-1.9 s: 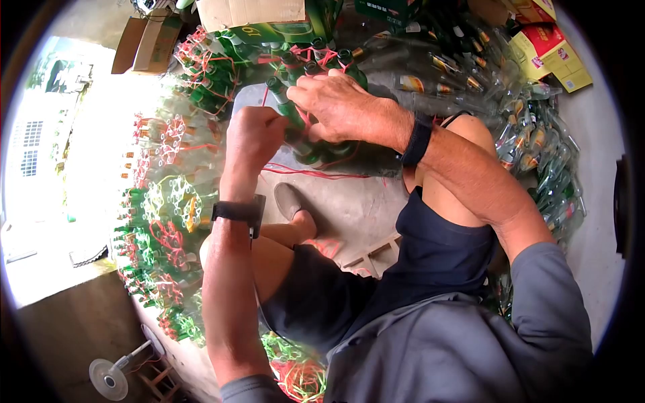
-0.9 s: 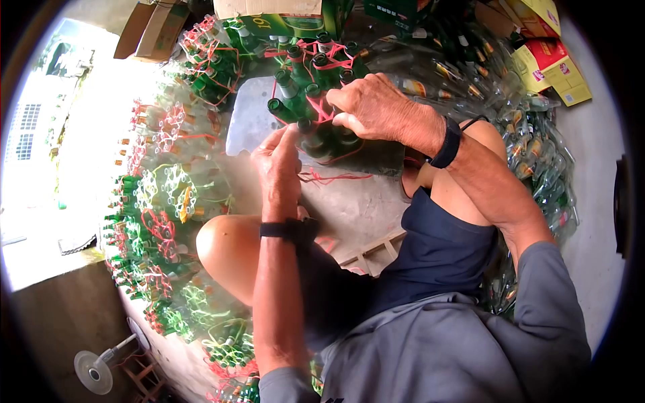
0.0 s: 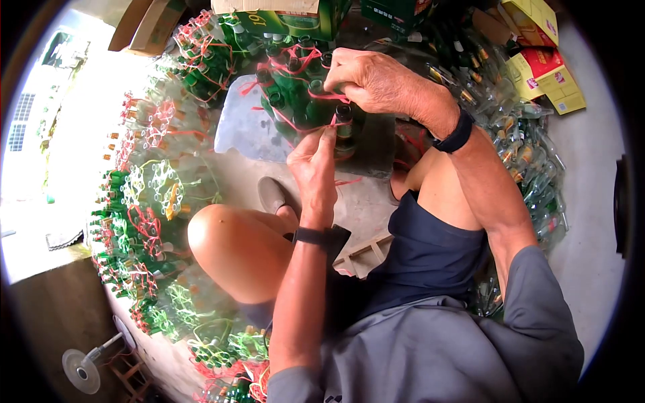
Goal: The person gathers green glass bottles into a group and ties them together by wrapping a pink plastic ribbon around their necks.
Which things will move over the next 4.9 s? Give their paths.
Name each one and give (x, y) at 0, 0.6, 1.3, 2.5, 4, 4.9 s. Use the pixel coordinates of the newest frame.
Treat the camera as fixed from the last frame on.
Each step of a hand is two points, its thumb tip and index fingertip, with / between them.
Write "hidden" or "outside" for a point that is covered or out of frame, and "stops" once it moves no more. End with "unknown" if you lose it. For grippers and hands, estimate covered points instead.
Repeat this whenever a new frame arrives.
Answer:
bundle of green glass bottles: (307, 96) (300, 102) (296, 104) (298, 101) (304, 105) (301, 106)
pink plastic ribbon: (322, 98) (308, 126) (305, 124) (326, 105) (326, 105) (319, 110)
left hand: (331, 126)/(336, 122) (327, 122)/(338, 131) (324, 127)/(338, 140) (326, 123)/(340, 133) (329, 122)/(344, 133) (315, 134)/(326, 139)
right hand: (346, 85)/(336, 84) (339, 112)/(330, 125) (335, 109)/(339, 106) (324, 71)/(327, 64) (313, 74)/(312, 74) (332, 113)/(324, 86)

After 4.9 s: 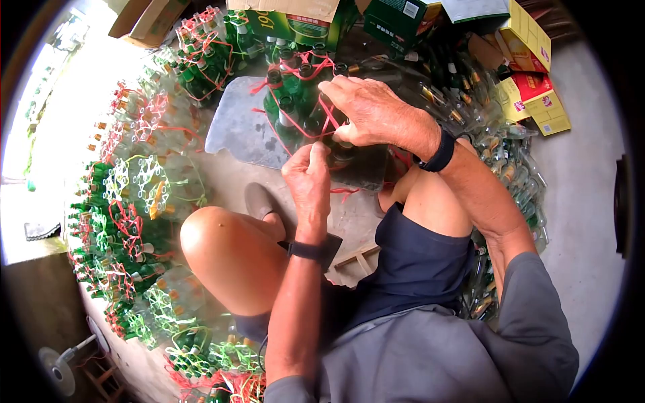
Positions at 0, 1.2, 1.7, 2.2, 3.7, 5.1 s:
bundle of green glass bottles: (310, 111) (330, 108) (324, 111) (323, 112) (307, 121) (308, 121)
pink plastic ribbon: (328, 117) (329, 114) (328, 114) (334, 112) (310, 133) (342, 118)
left hand: (322, 139)/(331, 145) (312, 104)/(304, 107) (296, 111)/(288, 117) (303, 120)/(302, 130) (331, 133)/(339, 151) (336, 129)/(346, 143)
right hand: (341, 121)/(335, 94) (343, 124)/(333, 99) (346, 122)/(340, 96) (356, 122)/(365, 109) (347, 125)/(337, 135) (360, 88)/(360, 79)

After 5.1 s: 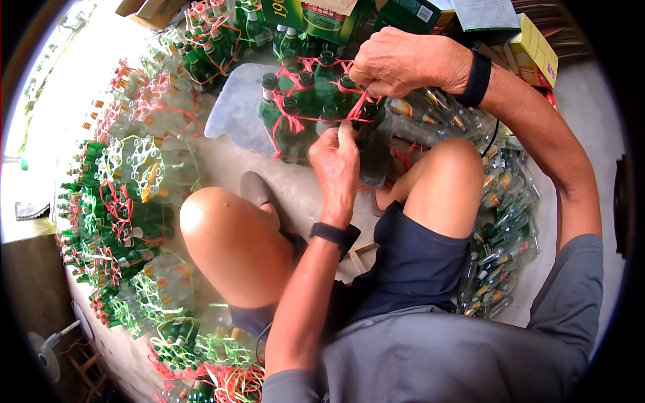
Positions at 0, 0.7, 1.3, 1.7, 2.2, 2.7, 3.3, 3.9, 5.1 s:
bundle of green glass bottles: (319, 109) (322, 108) (322, 108) (323, 108) (323, 109) (332, 110) (346, 110) (341, 111) (335, 107)
pink plastic ribbon: (355, 109) (349, 99) (349, 100) (350, 105) (346, 104) (345, 111) (345, 111) (342, 112) (317, 84)
left hand: (347, 120)/(355, 135) (347, 123)/(357, 137) (350, 123)/(358, 138) (349, 124)/(357, 137) (335, 127)/(344, 134) (330, 126)/(334, 139) (340, 94)/(328, 97) (314, 99)/(306, 99) (316, 117)/(319, 113)
right hand: (376, 81)/(377, 73) (350, 69)/(354, 68) (348, 71)/(354, 72) (345, 72)/(345, 71) (357, 113)/(355, 86) (354, 110)/(355, 98) (351, 112)/(352, 96) (354, 114)/(355, 100) (354, 118)/(343, 112)

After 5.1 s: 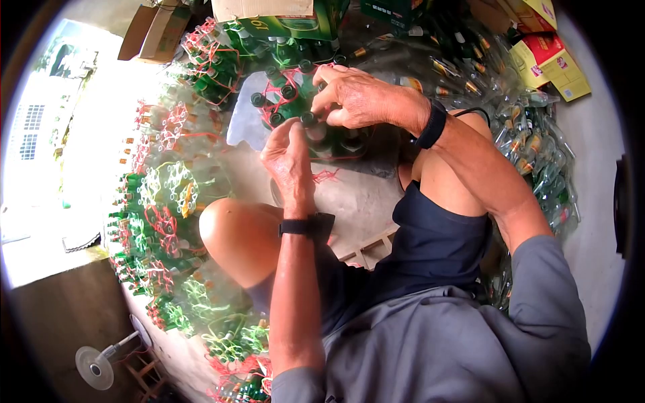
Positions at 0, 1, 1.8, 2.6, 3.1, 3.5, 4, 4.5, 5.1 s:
pink plastic ribbon: (290, 93) (285, 122) (283, 127) (296, 110) (291, 105) (292, 108) (293, 109) (285, 126) (292, 115)
left hand: (297, 122)/(301, 118) (298, 125)/(303, 123) (295, 119)/(309, 140) (296, 121)/(304, 122) (293, 119)/(301, 120) (294, 119)/(302, 123) (297, 125)/(305, 126) (295, 130)/(302, 126) (291, 132)/(301, 134)
right hand: (333, 114)/(323, 111) (312, 102)/(296, 105) (316, 104)/(302, 110) (299, 83)/(300, 76) (284, 70)/(286, 67) (276, 75)/(274, 74) (278, 74)/(282, 80) (281, 107)/(287, 87) (288, 93)/(277, 89)

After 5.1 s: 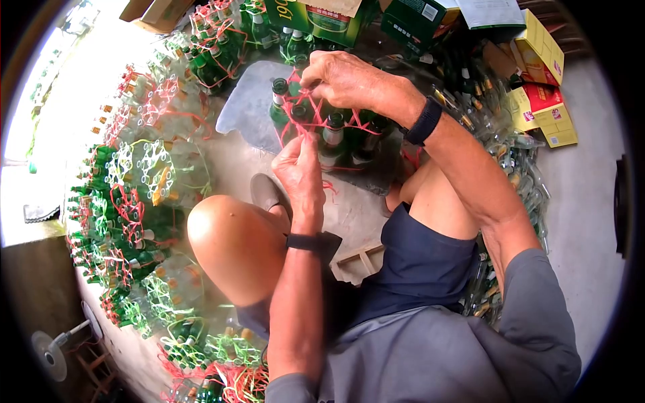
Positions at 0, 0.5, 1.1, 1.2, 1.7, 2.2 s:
pink plastic ribbon: (314, 113) (312, 112) (312, 114) (314, 114) (318, 112) (330, 121)
left hand: (310, 130)/(319, 135) (307, 126)/(316, 126) (304, 135)/(309, 133) (304, 134)/(309, 134) (307, 134)/(310, 136) (323, 141)/(327, 143)
right hand: (317, 88)/(305, 81) (325, 117)/(323, 90) (327, 117)/(314, 85) (339, 111)/(334, 85) (378, 123)/(373, 115) (388, 117)/(388, 105)

